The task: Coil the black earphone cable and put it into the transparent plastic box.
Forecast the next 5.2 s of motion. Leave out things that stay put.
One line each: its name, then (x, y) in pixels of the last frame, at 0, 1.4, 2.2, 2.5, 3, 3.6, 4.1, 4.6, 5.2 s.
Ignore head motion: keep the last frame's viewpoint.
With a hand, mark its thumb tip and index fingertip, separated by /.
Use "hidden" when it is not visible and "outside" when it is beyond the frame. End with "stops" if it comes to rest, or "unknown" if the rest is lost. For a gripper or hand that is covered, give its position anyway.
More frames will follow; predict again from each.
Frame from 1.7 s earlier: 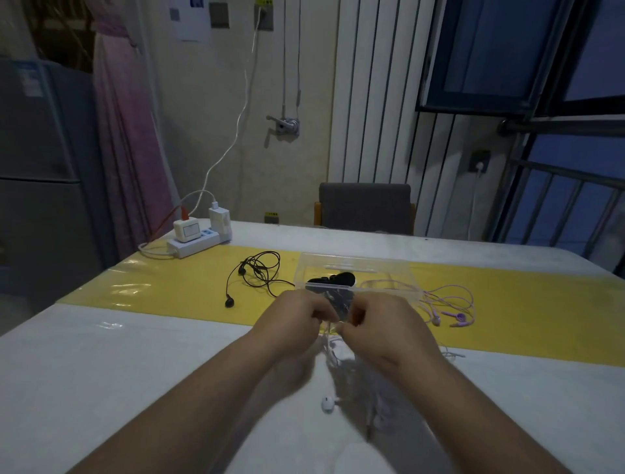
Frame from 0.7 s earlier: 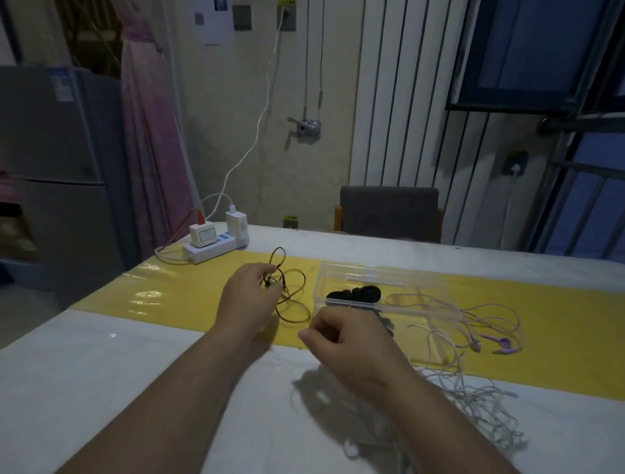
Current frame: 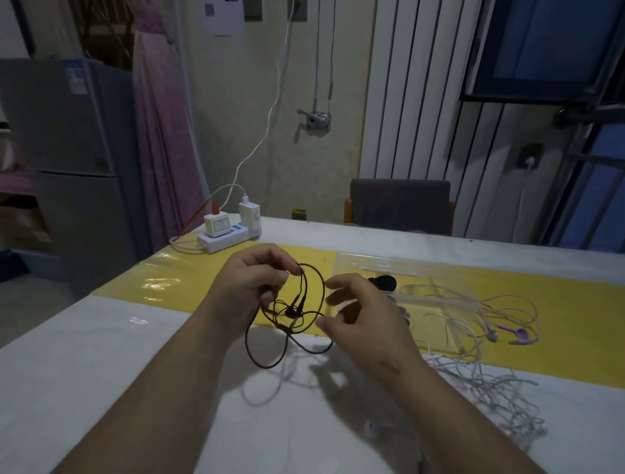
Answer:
black earphones with cable: (290, 318) (322, 347) (329, 349) (330, 349) (331, 355) (319, 341) (323, 340) (324, 342) (308, 336)
left hand: (288, 281)/(297, 272) (263, 280)/(273, 283) (334, 330)/(349, 320) (328, 330)/(335, 328) (329, 344)/(350, 351) (323, 297)/(323, 299) (325, 284)/(320, 296) (336, 303)/(329, 299) (300, 266)/(294, 277)
right hand: (314, 313)/(321, 280) (407, 255)/(383, 261) (407, 253)/(384, 260) (405, 255)/(381, 267) (401, 257)/(378, 268) (414, 253)/(390, 265) (403, 257)/(381, 269) (387, 261)/(368, 277) (364, 279)/(355, 299)

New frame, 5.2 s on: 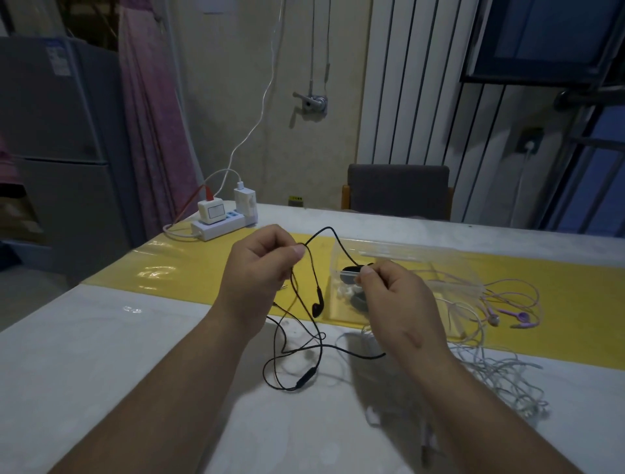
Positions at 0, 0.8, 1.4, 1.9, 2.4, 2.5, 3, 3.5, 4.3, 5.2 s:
black earphones with cable: (308, 323) (302, 325) (300, 325) (294, 316) (296, 307) (296, 307) (301, 330) (302, 332) (304, 334) (312, 343)
left hand: (298, 250)/(292, 262) (309, 254)/(306, 261) (294, 240)/(291, 243) (246, 216)/(259, 220) (263, 221)/(277, 218) (264, 224)/(276, 223) (271, 225)/(282, 229) (276, 225)/(284, 229) (308, 252)/(316, 244) (325, 275)/(321, 265)
right hand: (365, 263)/(356, 284) (384, 255)/(370, 278) (380, 270)/(370, 291) (377, 288)/(380, 309) (368, 311)/(382, 326) (369, 312)/(382, 328) (346, 286)/(350, 276) (341, 276)/(333, 279) (357, 276)/(349, 286) (347, 274)/(342, 283)

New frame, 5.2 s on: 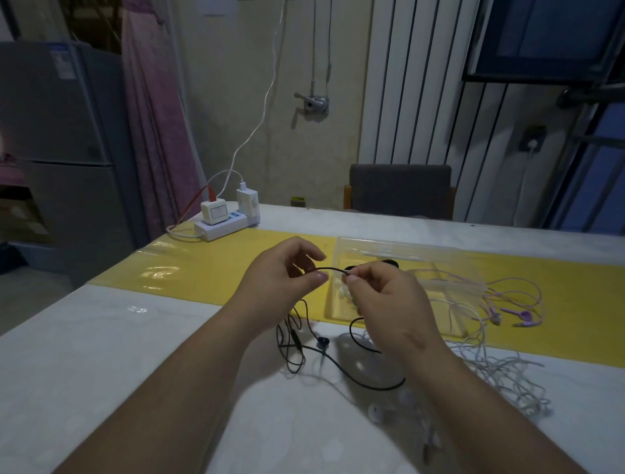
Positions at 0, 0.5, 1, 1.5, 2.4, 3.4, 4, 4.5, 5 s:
black earphones with cable: (314, 342) (312, 345) (313, 346) (314, 348) (324, 328) (335, 332) (317, 316) (306, 306) (321, 287)
left hand: (327, 275)/(323, 265) (322, 272)/(306, 299) (298, 293)/(299, 294) (325, 274)/(308, 326) (275, 240)/(285, 241) (321, 278)/(329, 287) (301, 241)/(309, 245) (277, 219)/(292, 230) (299, 262)/(298, 259)
right hand: (349, 273)/(344, 283) (352, 274)/(346, 283) (357, 273)/(349, 279) (357, 272)/(347, 280) (382, 262)/(371, 267) (401, 241)/(393, 244) (364, 259)/(363, 273) (311, 349)/(318, 345) (362, 247)/(353, 272)

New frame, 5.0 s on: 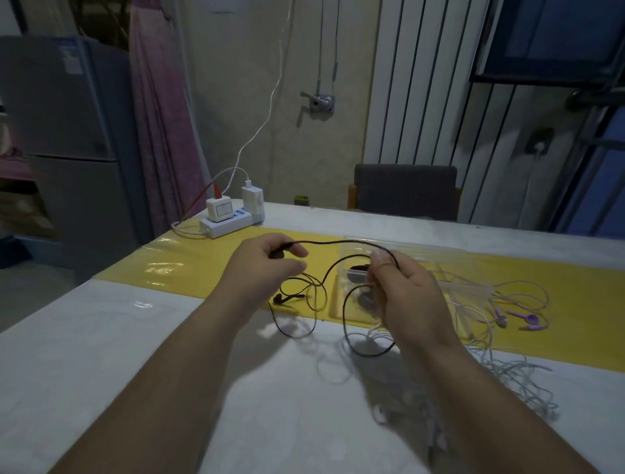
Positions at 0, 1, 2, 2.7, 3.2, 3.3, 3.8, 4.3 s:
black earphones with cable: (327, 285) (355, 298) (346, 289) (322, 301) (347, 279) (349, 277) (347, 282) (331, 303)
left hand: (305, 260)/(305, 258) (283, 302)/(313, 295) (305, 243)/(313, 242) (282, 217)/(289, 216) (275, 216)/(275, 210) (279, 218)/(281, 214) (285, 240)/(290, 245) (242, 259)/(258, 229)
right hand: (370, 246)/(360, 272) (418, 233)/(405, 268) (414, 236)/(401, 271) (374, 264)/(384, 289) (455, 237)/(434, 254) (463, 238)/(441, 253) (454, 238)/(433, 256) (377, 245)/(371, 272)

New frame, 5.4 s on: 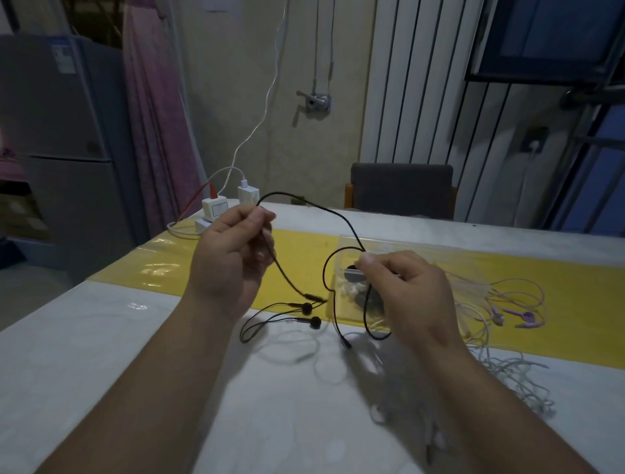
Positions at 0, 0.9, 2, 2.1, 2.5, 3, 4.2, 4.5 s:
black earphones with cable: (312, 288) (305, 317) (323, 295) (325, 294) (322, 325) (333, 299) (338, 302) (344, 311)
left hand: (269, 216)/(273, 219) (302, 238)/(300, 232) (211, 218)/(221, 220) (213, 224)/(218, 223) (306, 232)/(313, 230) (285, 227)/(291, 247) (298, 272)/(317, 239) (340, 316)/(346, 303)
right hand: (360, 254)/(354, 264) (340, 278)/(321, 287) (358, 252)/(352, 283) (363, 247)/(346, 274) (341, 270)/(331, 291) (350, 269)/(340, 298) (344, 269)/(339, 290) (349, 264)/(343, 283)

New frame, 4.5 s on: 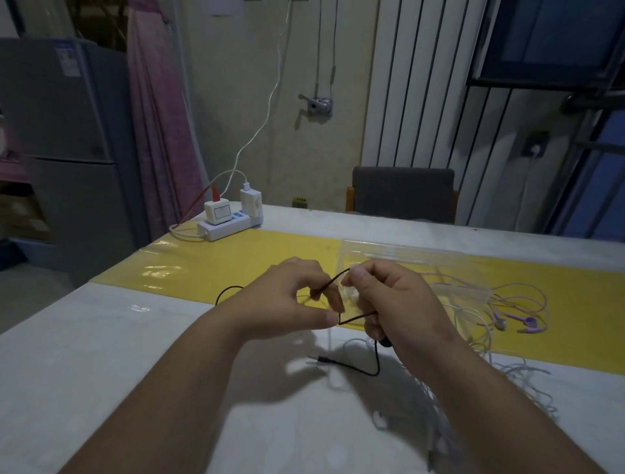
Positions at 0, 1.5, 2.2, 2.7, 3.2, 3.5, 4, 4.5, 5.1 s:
black earphones with cable: (347, 315) (329, 278) (319, 283) (328, 277) (345, 272) (340, 259) (326, 286) (328, 302) (313, 279)
left hand: (342, 320)/(348, 307) (331, 299)/(342, 236) (306, 253)/(317, 262) (328, 273)/(314, 287) (315, 278)/(327, 293) (311, 280)/(323, 282) (327, 271)/(328, 261) (329, 257)/(327, 252) (236, 207)/(253, 223)
right hand: (352, 268)/(346, 287) (350, 272)/(349, 301) (350, 269)/(338, 294) (396, 237)/(397, 268) (452, 224)/(438, 254) (444, 226)/(432, 251) (368, 259)/(361, 279) (328, 302)/(331, 312) (337, 314)/(342, 336)

